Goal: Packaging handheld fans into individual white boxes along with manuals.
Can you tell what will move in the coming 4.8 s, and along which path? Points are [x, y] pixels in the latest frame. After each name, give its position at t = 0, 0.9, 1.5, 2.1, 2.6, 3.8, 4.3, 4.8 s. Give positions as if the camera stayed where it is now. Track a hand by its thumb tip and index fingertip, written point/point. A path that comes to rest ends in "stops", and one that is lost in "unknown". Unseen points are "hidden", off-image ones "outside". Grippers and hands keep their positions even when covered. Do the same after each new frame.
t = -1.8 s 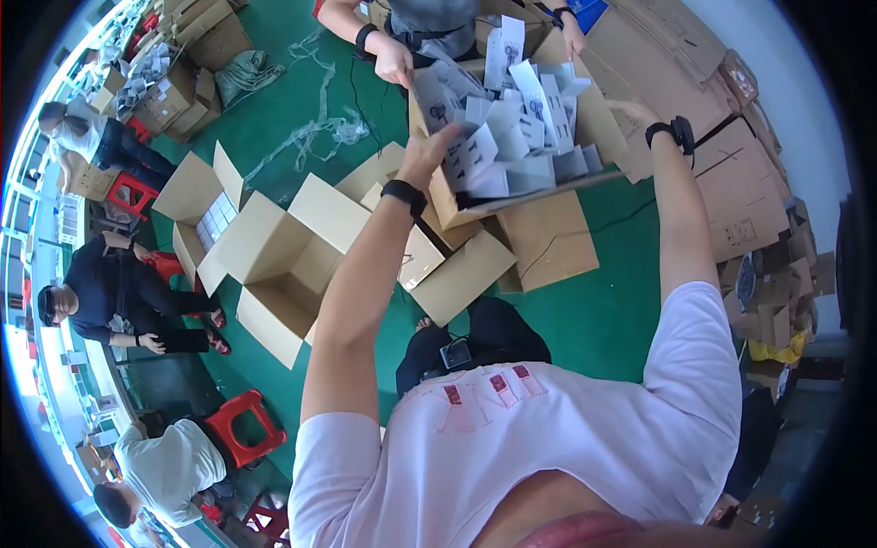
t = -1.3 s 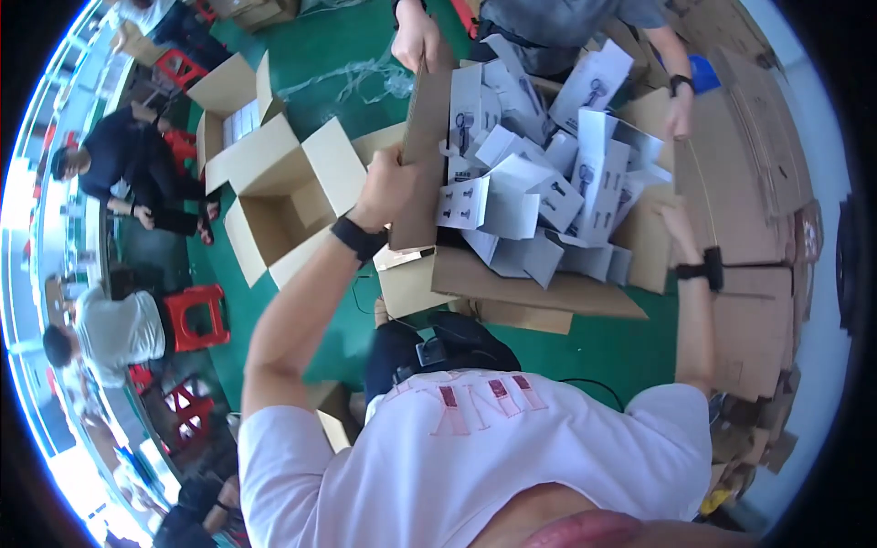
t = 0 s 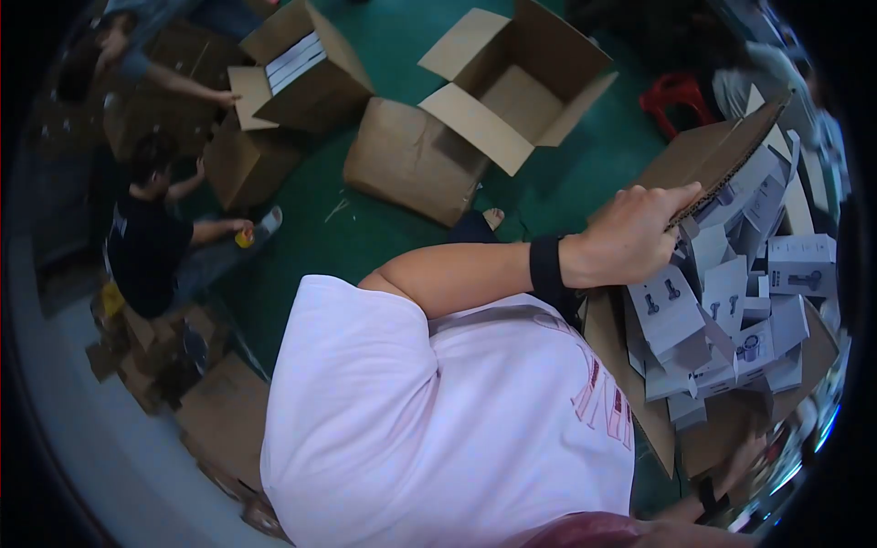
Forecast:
large cardboard carton of white boxes: [719, 295] [649, 129] [583, 51] [546, 1] hidden outside hidden hidden
left hand: [673, 229]/[694, 187] [464, 122]/[468, 70] [350, 47]/[368, 19] [407, 23]/[416, 12] outside outside outside unknown
right hand: [755, 416]/[754, 411] [815, 188]/[815, 189] [801, 103]/[799, 106] [721, 18]/[728, 29] unknown

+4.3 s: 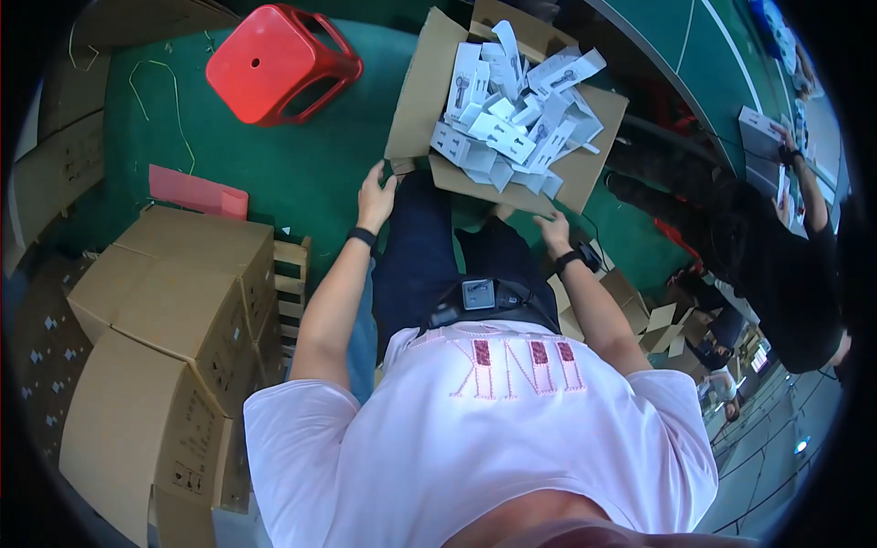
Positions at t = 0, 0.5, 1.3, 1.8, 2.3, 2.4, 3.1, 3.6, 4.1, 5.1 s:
white fan box: hidden hidden hidden hidden hidden [476, 109] [456, 120] [597, 128] hidden outside
left hand: [390, 180]/[378, 163] [310, 266]/[305, 251] [391, 122]/[406, 119] [415, 176]/[422, 173] [367, 170]/[387, 158] [351, 130]/[372, 119] outside [441, 110]/[609, 24] unknown
right hand: [533, 217]/[550, 210] [451, 157]/[459, 146] [467, 329]/[472, 341] [419, 454]/[407, 466] [439, 158]/[457, 152] [450, 119]/[466, 125] [446, 128]/[438, 132] [557, 101]/[550, 76] outside unknown

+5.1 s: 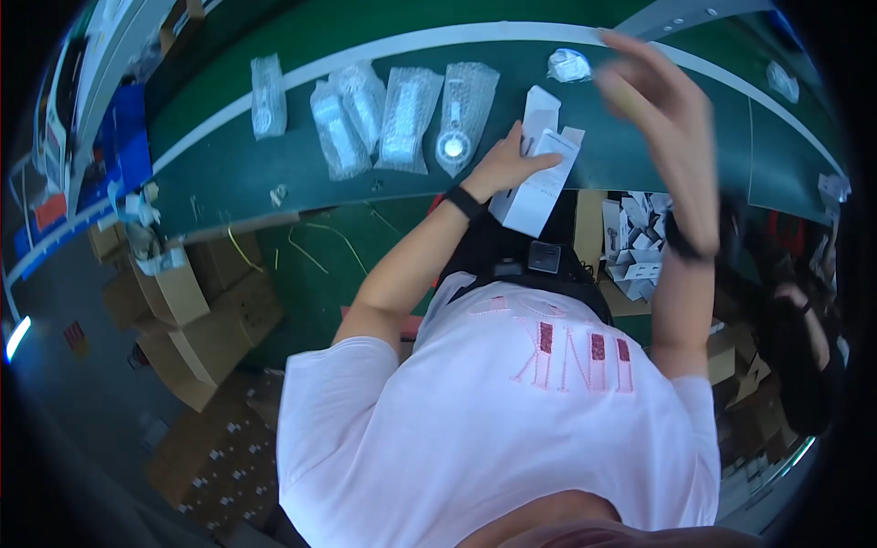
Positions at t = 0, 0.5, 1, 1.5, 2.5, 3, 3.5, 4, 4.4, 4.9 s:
white fan box: [537, 175] [528, 164] [528, 164] [526, 168] [520, 176] [560, 156] [460, 106] [572, 173] [587, 194] [592, 194]
bubble-wrapped handheld fan: [463, 116] [474, 118] [508, 144] [591, 171] [622, 91] [563, 139] [456, 95] [587, 114] hidden hidden
small plastic accessory packet: [569, 66] [569, 66] [569, 66] [569, 66] [569, 66] [569, 66] [567, 66] [601, 87] [608, 157] hidden
left hand: [555, 156]/[534, 134] [485, 161]/[451, 121] [502, 230]/[504, 153] [534, 233]/[577, 159] [535, 102]/[542, 104] [526, 102]/[538, 89] [398, 79]/[426, 67] [549, 59]/[587, 89] [606, 190]/[592, 109] [591, 195]/[599, 128]
right hand: [596, 84]/[592, 44] [472, 102]/[477, 90] [561, 194]/[566, 126] [675, 202]/[691, 173] [670, 54]/[661, 35] [569, 136]/[569, 97] [567, 73]/[575, 50] [605, 97]/[596, 72] [706, 148]/[683, 95] [642, 168]/[628, 130]

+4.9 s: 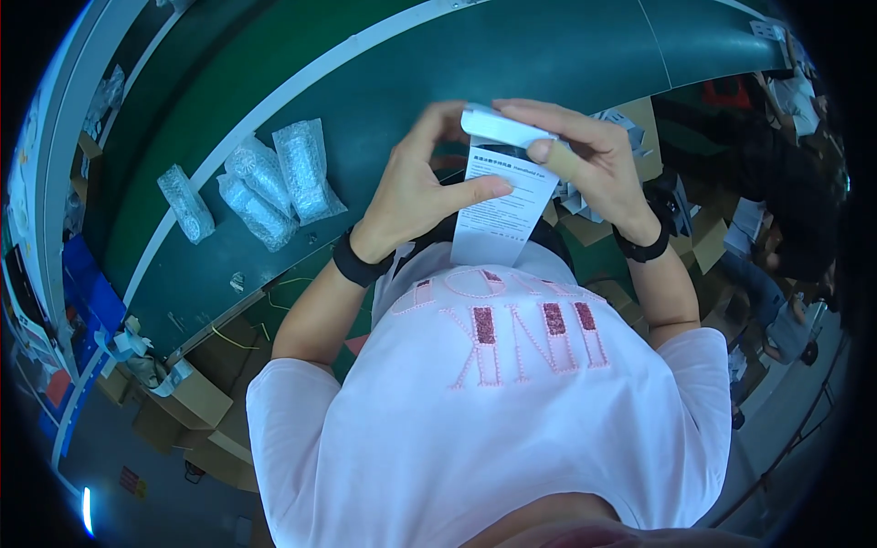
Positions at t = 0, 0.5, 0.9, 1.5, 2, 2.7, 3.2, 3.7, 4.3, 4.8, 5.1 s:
white fan box: [503, 192] [524, 147] [568, 9] [607, 21] stops
white fan box: hidden hidden hidden [609, 189] [488, 95] [388, 133] [381, 157] [381, 157] [381, 157] [381, 157] [400, 166]
small plastic accessory packet: hidden hidden hidden hidden hidden hidden [428, 59] [385, 75] stops
bubble-wrapped handheld fan: [307, 171] [307, 171] [307, 171] [307, 171] [307, 171] [307, 171] [307, 171] [325, 181] [372, 199] [462, 205] [413, 53]
left hand: [503, 195]/[487, 118] [510, 136]/[498, 74] outside [588, 210]/[611, 150] [437, 122]/[438, 50] [416, 157]/[360, 113] [389, 147]/[324, 136] [347, 189]/[311, 160] [420, 221]/[383, 164] [433, 173]/[431, 164] [377, 103]/[376, 115]
right hand: [543, 149]/[515, 110] [555, 181]/[575, 128] [607, 263]/[596, 276] [602, 204]/[598, 203] [587, 61]/[583, 43] [409, 107]/[406, 99] [442, 40]/[446, 39] [340, 106]/[324, 51] [368, 175]/[331, 81] [468, 138]/[449, 125] outside

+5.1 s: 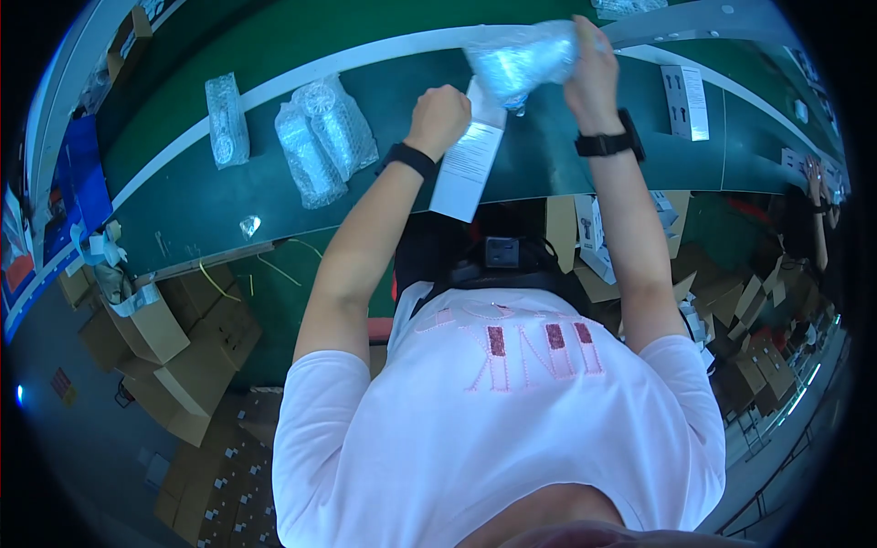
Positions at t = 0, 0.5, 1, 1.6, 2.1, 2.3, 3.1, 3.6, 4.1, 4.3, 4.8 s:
white fan box: [467, 162] [449, 187] [457, 189] [495, 214] [395, 147] [402, 148] [512, 229] [529, 234] [548, 243] stops
small plastic accessory packet: [513, 71] [513, 71] [513, 71] [513, 71] [513, 71] [501, 74] [501, 207] hidden hidden hidden hidden
bubble-wrapped handheld fan: [523, 62] [457, 126] [472, 143] [431, 147] [400, 152] [378, 108] hidden hidden hidden hidden hidden
left hand: [464, 94]/[456, 105] [416, 129]/[440, 138] [444, 146]/[446, 140] [489, 245]/[487, 162] [386, 171]/[376, 131] [352, 147]/[354, 119] [514, 204]/[469, 120] [539, 240]/[477, 148] [535, 264]/[540, 194] [537, 261]/[519, 170] [545, 248]/[526, 152]
right hand: [576, 27]/[571, 20] [442, 103]/[436, 93] [468, 152]/[453, 134] [524, 257]/[495, 224] [514, 83]/[541, 64] [502, 78]/[523, 53] [542, 143]/[528, 123] [552, 175]/[525, 158] [575, 232]/[543, 146] [575, 251]/[544, 198] [582, 248]/[543, 210]

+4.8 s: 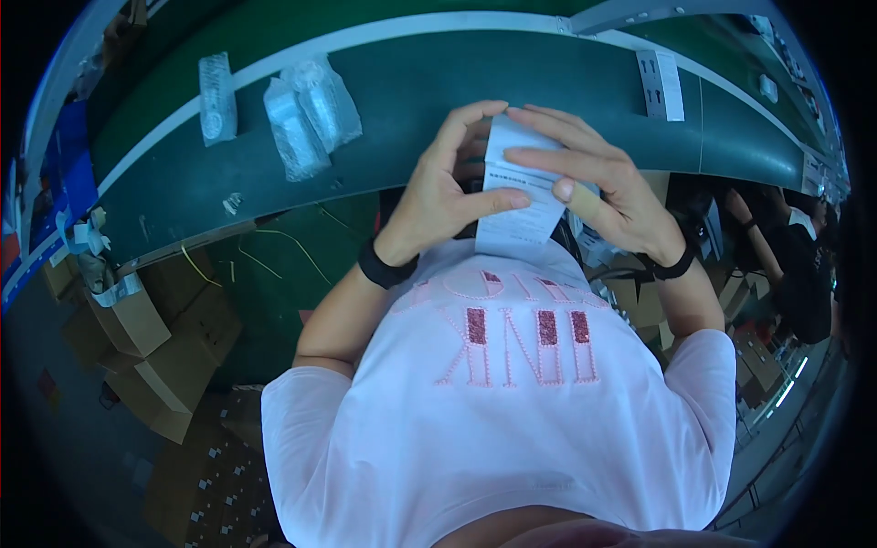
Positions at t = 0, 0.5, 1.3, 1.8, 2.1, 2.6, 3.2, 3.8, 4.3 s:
white fan box: [521, 189] [627, 123] [627, 99] [627, 99] [627, 99] [627, 99] [627, 99] hidden hidden
bubble-wrapped handheld fan: hidden outside [510, 59] [439, 125] [471, 100] [395, 78] stops
white fan box: hidden hidden hidden hidden hidden [581, 167] [565, 157] [605, 206] [522, 89]
white fan box: hidden hidden hidden hidden hidden hidden hidden [582, 230] [677, 204]
left hand: [525, 199]/[503, 107] [465, 13]/outside [455, 35]/[484, 40] [475, 119]/[494, 76] [467, 83]/[477, 60] [412, 55]/[370, 17] [569, 145]/[555, 138] [601, 204]/[611, 200] [476, 14]/outside
right hand: [561, 187]/[520, 156] [644, 104]/[635, 96] [537, 69]/[559, 3] [486, 120]/[469, 63] [545, 126]/[555, 82] [607, 232]/[620, 255] [613, 218]/[630, 207] [590, 218]/[597, 205] [687, 215]/[683, 193]

